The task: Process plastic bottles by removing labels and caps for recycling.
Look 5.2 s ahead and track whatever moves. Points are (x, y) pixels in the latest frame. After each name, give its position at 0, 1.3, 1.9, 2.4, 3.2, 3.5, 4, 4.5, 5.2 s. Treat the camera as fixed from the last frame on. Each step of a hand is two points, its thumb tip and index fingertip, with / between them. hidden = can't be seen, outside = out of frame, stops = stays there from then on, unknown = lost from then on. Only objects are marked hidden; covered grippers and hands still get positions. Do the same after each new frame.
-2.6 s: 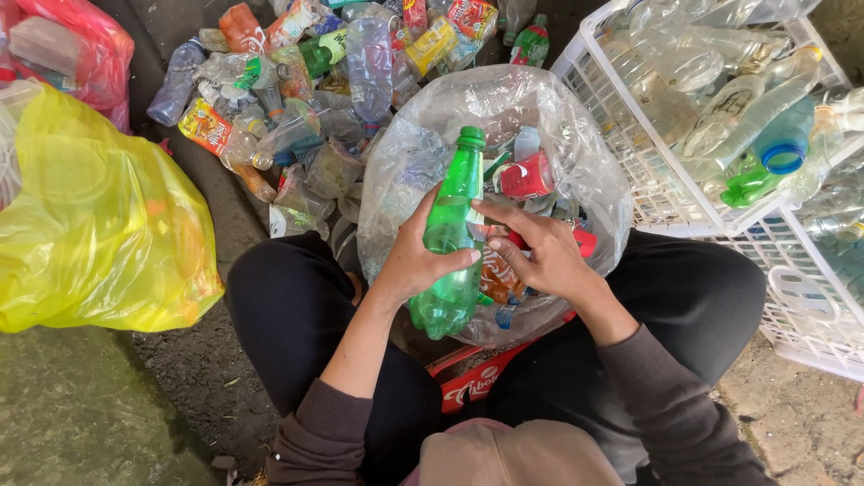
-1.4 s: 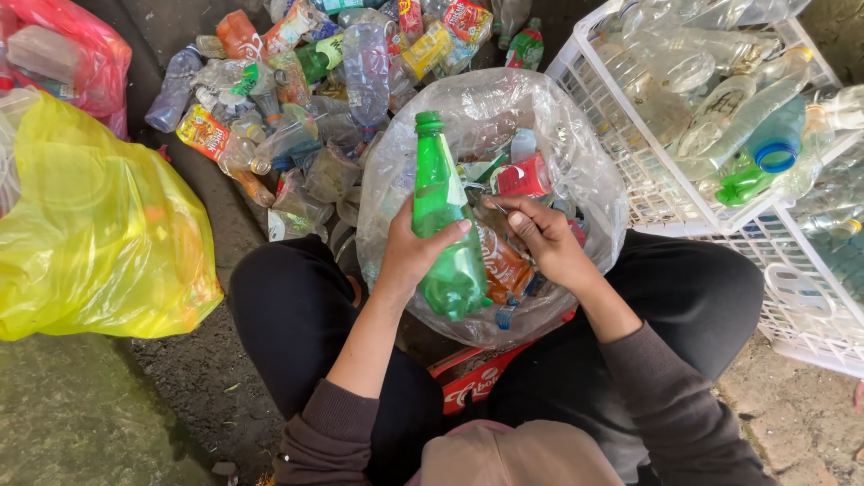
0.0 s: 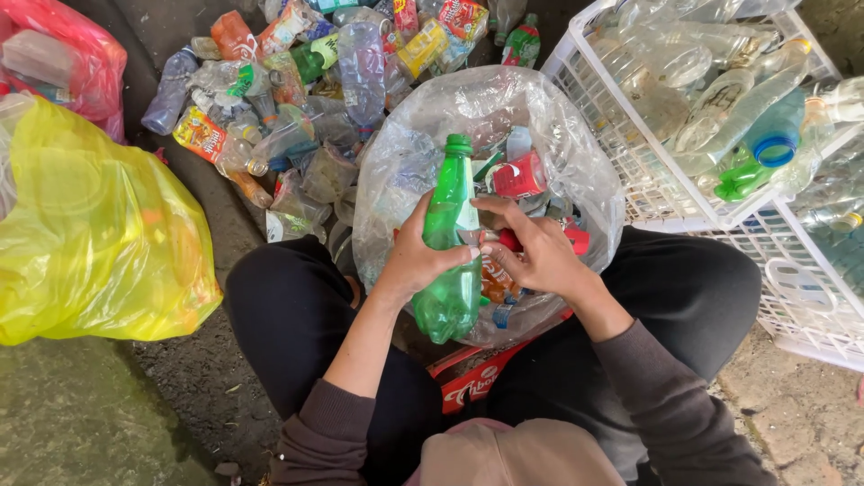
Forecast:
green plastic bottle: (451, 240) (451, 228) (456, 224) (447, 233) (457, 264) (446, 248) (448, 255) (465, 246) (449, 237)
red utility knife: (540, 239) (536, 237) (533, 225) (536, 219) (536, 229) (529, 249) (552, 213) (521, 210) (528, 219)
left hand: (476, 256)/(456, 189) (484, 246)/(439, 178) (488, 240)/(444, 175) (480, 237)/(444, 187) (484, 278)/(472, 222) (470, 259)/(452, 206) (473, 269)/(452, 214) (489, 267)/(463, 219) (473, 228)/(426, 178)
right hand: (484, 247)/(477, 199) (483, 228)/(462, 212) (494, 211)/(479, 195) (502, 225)/(484, 186) (492, 226)/(474, 206) (481, 253)/(470, 215) (531, 180)/(516, 161) (484, 202)/(501, 198) (501, 210)/(484, 189)

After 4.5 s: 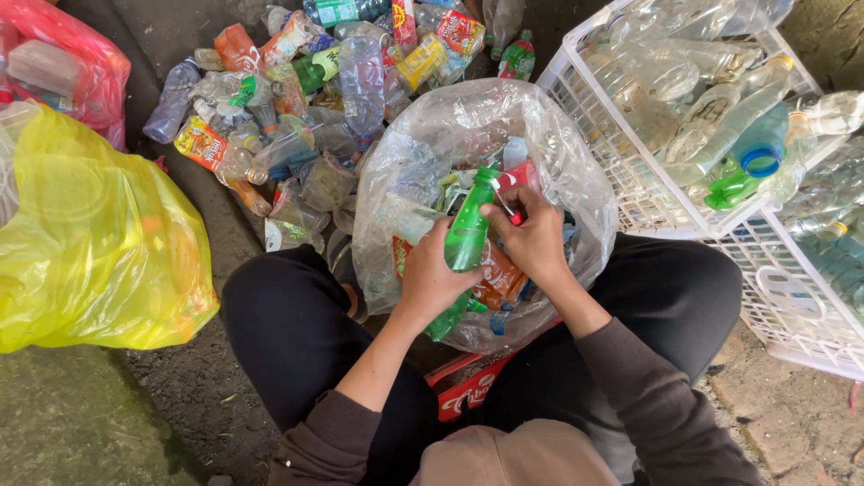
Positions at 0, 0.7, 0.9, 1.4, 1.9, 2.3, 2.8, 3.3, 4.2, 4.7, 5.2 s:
green plastic bottle: (463, 252) (448, 242) (444, 241) (444, 229) (450, 235) (463, 238) (488, 218) (456, 241) (453, 250) stops
red utility knife: (517, 217) (524, 226) (529, 223) (533, 273) (528, 280) (529, 269) (548, 260) (519, 275) (531, 252) stops
left hand: (486, 272)/(461, 226) (471, 234)/(425, 186) (455, 226)/(423, 178) (469, 229)/(466, 198) (473, 238)/(472, 224) (457, 221)/(463, 220) (443, 225)/(440, 198) (497, 247)/(452, 212) (483, 266)/(447, 222) (477, 266)/(441, 220) (475, 268)/(438, 222)
right hand: (481, 209)/(498, 206) (498, 217)/(481, 197) (505, 209)/(491, 192) (480, 234)/(474, 231) (491, 235)/(473, 212) (476, 257)/(488, 207) (502, 231)/(503, 219) (494, 247)/(484, 232) (491, 230)/(503, 247) (486, 235)/(505, 257) (485, 232)/(499, 253)

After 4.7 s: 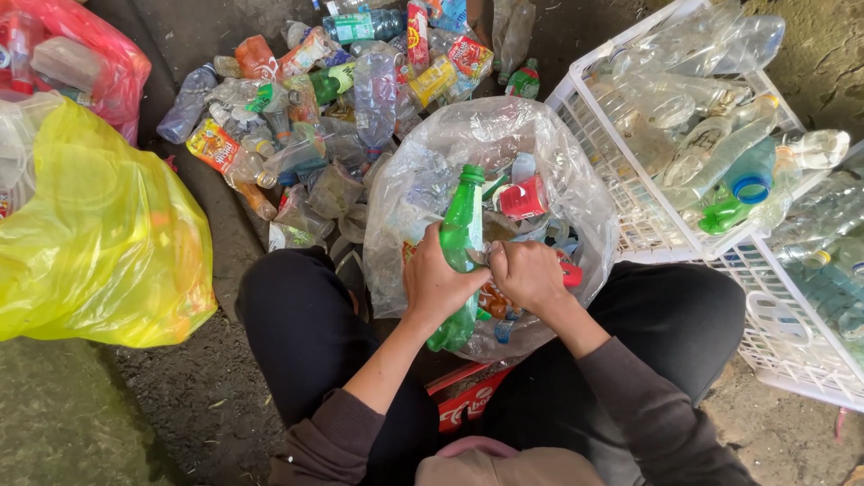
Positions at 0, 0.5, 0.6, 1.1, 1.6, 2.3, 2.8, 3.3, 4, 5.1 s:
red utility knife: (535, 267) (535, 265) (535, 266) (533, 263) (534, 264) (539, 253) stops
right hand: (493, 247)/(510, 270) (493, 243)/(505, 265) (493, 244)/(505, 266) (489, 242)/(502, 263) (490, 249)/(509, 270) (497, 240)/(510, 259) (497, 239)/(514, 258) (495, 238)/(508, 258) (495, 233)/(507, 255) (500, 228)/(515, 254)

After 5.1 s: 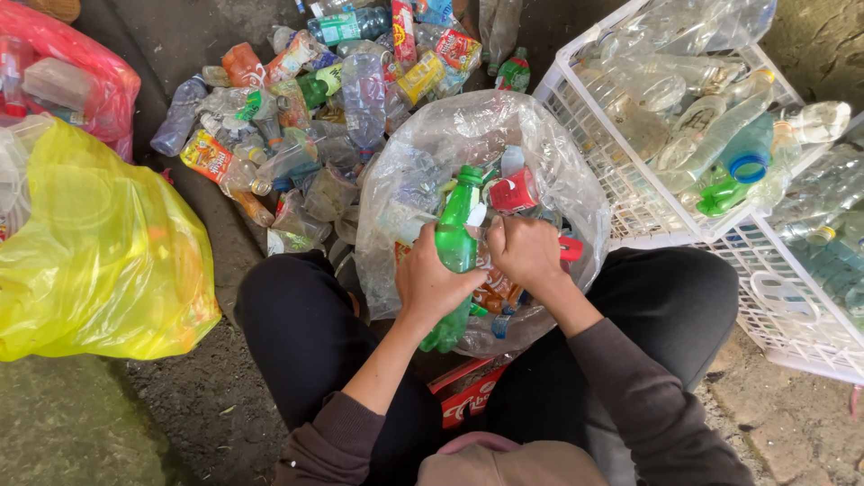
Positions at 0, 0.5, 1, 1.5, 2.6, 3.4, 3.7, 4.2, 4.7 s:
green plastic bottle: (454, 259) (462, 266) (453, 263) (450, 254) (460, 263) (455, 266) (457, 275) (457, 276) (464, 289)
red utility knife: (532, 242) (544, 226) (533, 247) (528, 269) (526, 221) (538, 252) (538, 252) (535, 249) (552, 231)
left hand: (485, 277)/(449, 233) (489, 284)/(459, 241) (485, 272)/(458, 245) (468, 254)/(479, 228) (483, 272)/(474, 229) (480, 264)/(459, 234) (485, 270)/(468, 244) (480, 276)/(466, 242) (490, 290)/(474, 257)
right hand: (494, 223)/(511, 248) (512, 201)/(520, 230) (492, 231)/(512, 255) (510, 216)/(507, 221) (501, 225)/(501, 220) (493, 230)/(515, 256) (493, 231)/(514, 256) (492, 232)/(511, 257) (510, 210)/(525, 237)

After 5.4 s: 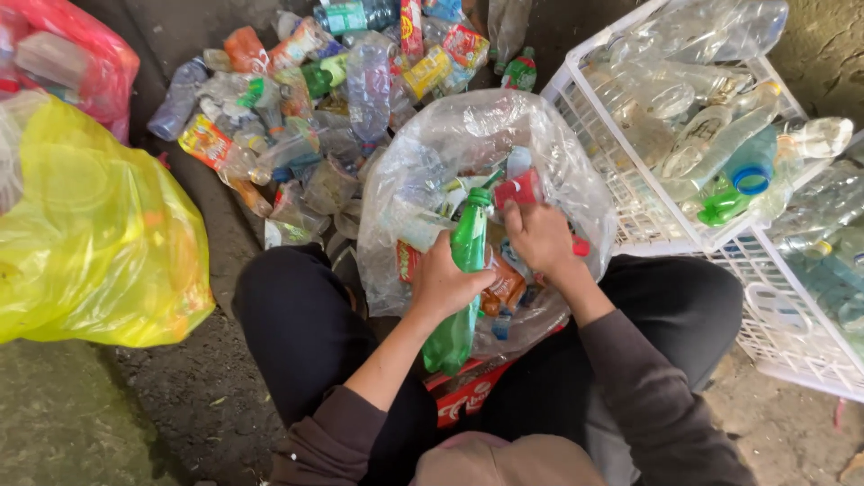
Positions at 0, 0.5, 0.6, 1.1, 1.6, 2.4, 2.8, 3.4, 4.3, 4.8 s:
green plastic bottle: (462, 279) (456, 279) (457, 279) (454, 274) (456, 278) (455, 284) (450, 282) (455, 279) (474, 267) (450, 248)
red utility knife: (544, 235) (535, 238) (537, 235) (539, 235) (545, 234) (536, 234) (535, 240) (541, 236) (529, 252) (554, 252)
left hand: (493, 278)/(467, 253) (481, 279)/(461, 244) (481, 280)/(460, 242) (488, 275)/(455, 238) (482, 282)/(461, 243) (483, 285)/(467, 254) (480, 279)/(463, 252) (483, 285)/(456, 246) (502, 265)/(480, 209) (472, 246)/(469, 231)
right hand: (510, 209)/(522, 236) (491, 216)/(505, 241) (496, 211)/(510, 239) (496, 215)/(512, 242) (501, 210)/(514, 235) (498, 210)/(512, 240) (489, 219)/(506, 248) (499, 210)/(513, 239) (495, 216)/(496, 247) (485, 228)/(507, 225)

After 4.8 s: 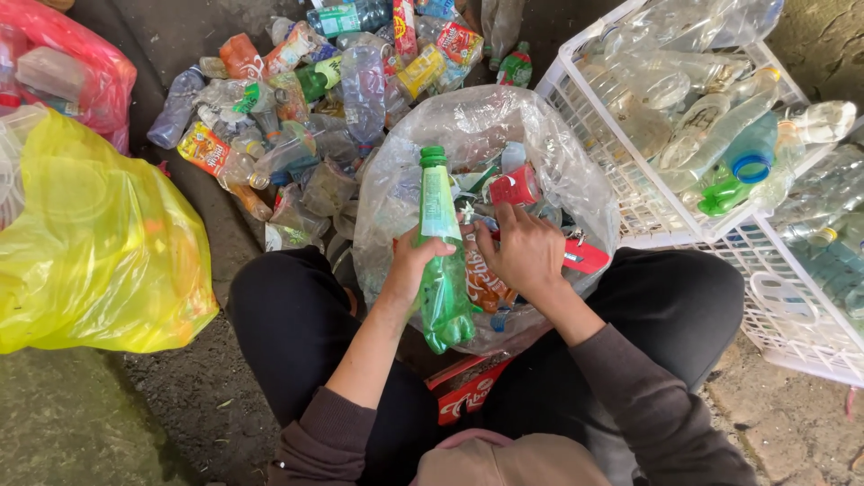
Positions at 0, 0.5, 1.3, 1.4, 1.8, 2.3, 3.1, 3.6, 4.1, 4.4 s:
green plastic bottle: (441, 250) (432, 241) (445, 248) (449, 250) (455, 260) (453, 260) (454, 263) (451, 265) (455, 272) (460, 273)
red utility knife: (551, 248) (552, 249) (526, 252) (524, 251) (529, 241) (531, 236) (538, 233) (536, 228) stops
left hand: (464, 247)/(461, 232) (453, 250)/(446, 215) (468, 266)/(447, 223) (471, 267)/(449, 223) (479, 279)/(460, 231) (478, 279)/(462, 231) (477, 279)/(459, 240) (472, 279)/(454, 233) (477, 287)/(464, 246) (480, 289)/(472, 253)
right hand: (480, 226)/(502, 223) (476, 234)/(496, 223) (475, 237)/(493, 258) (476, 236)/(495, 258) (485, 220)/(503, 246) (487, 216)/(503, 240) (496, 202)/(506, 226) (494, 202)/(506, 227) (493, 207)/(509, 233) (500, 201)/(515, 229)

